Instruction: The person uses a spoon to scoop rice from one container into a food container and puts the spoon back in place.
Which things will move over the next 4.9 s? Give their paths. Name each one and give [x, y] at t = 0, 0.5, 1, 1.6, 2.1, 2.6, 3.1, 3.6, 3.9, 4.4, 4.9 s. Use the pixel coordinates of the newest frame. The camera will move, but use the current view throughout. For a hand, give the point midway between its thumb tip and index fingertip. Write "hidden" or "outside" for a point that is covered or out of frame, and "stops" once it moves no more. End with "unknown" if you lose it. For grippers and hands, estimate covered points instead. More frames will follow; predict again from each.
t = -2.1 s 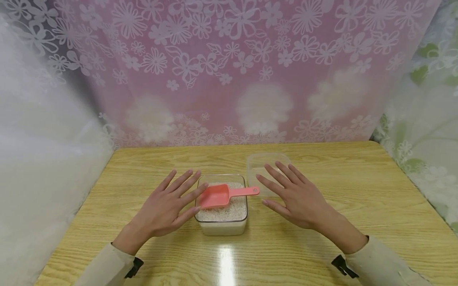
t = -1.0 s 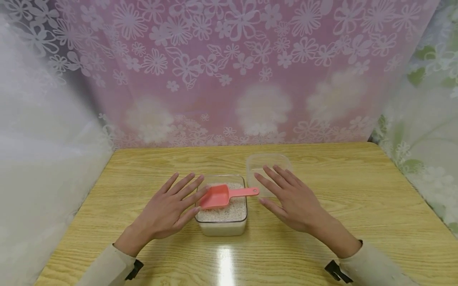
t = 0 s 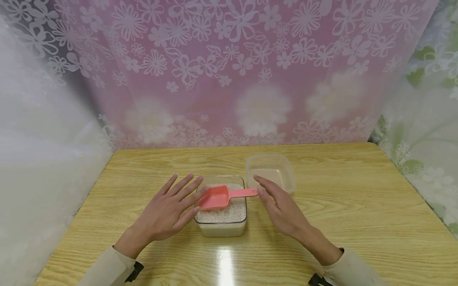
pink plastic scoop: [222, 196] [222, 196] [222, 196] [227, 194] [232, 191] [234, 190] [234, 190] [235, 187] [238, 180] [239, 178] [236, 184]
right hand: [260, 183] [255, 186] [255, 191] [258, 183] [262, 174] [263, 170] [263, 170] [262, 171] [263, 162] [258, 162] [252, 168]

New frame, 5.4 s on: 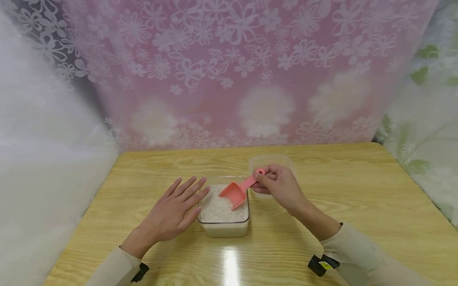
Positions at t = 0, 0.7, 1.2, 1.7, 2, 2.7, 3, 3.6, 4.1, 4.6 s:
pink plastic scoop: [238, 192] [237, 194] [237, 195] [238, 193] [239, 190] [243, 183] [247, 177] [263, 166] [278, 161] [278, 169]
right hand: [259, 176] [261, 179] [263, 180] [265, 177] [267, 175] [272, 168] [276, 163] [294, 156] [308, 155] [306, 163]

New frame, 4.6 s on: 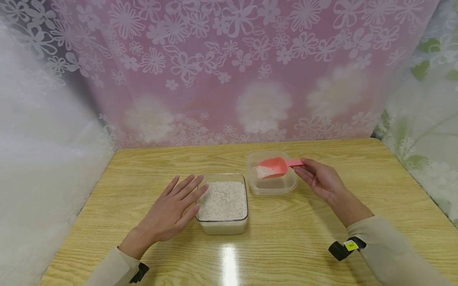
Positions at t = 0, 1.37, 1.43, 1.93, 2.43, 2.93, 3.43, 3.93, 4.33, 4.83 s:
pink plastic scoop: [277, 166] [272, 172] [272, 172] [272, 172] [273, 173] [273, 173] [274, 173] [276, 175] [279, 175] [282, 175]
right hand: [305, 159] [298, 161] [298, 161] [297, 160] [297, 159] [296, 158] [297, 158] [298, 158] [299, 156] [302, 154]

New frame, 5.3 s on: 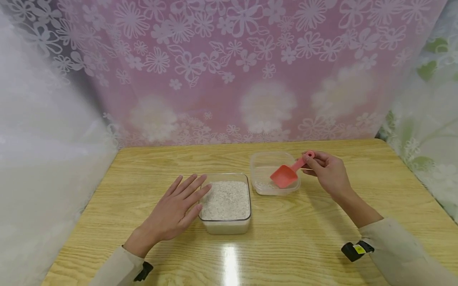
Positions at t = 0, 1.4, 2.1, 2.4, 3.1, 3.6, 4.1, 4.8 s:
pink plastic scoop: [288, 175] [292, 171] [295, 161] [289, 158] [256, 175] [249, 180] [247, 180] [241, 188]
right hand: [307, 156] [316, 155] [327, 147] [322, 146] [286, 156] [271, 164] [261, 170] [249, 180]

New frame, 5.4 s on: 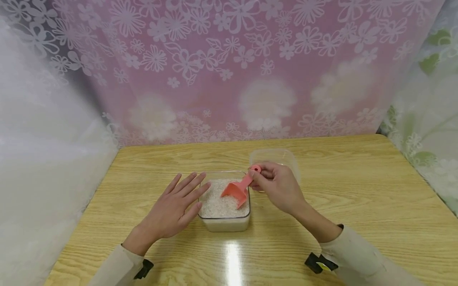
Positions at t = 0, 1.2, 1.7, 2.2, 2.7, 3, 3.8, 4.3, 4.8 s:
pink plastic scoop: [238, 190] [239, 189] [238, 186] [239, 184] [241, 182] [243, 179] [250, 171] [261, 161] [272, 156]
right hand: [254, 173] [262, 171] [267, 168] [268, 168] [271, 166] [273, 164] [281, 157] [292, 151] [299, 148]

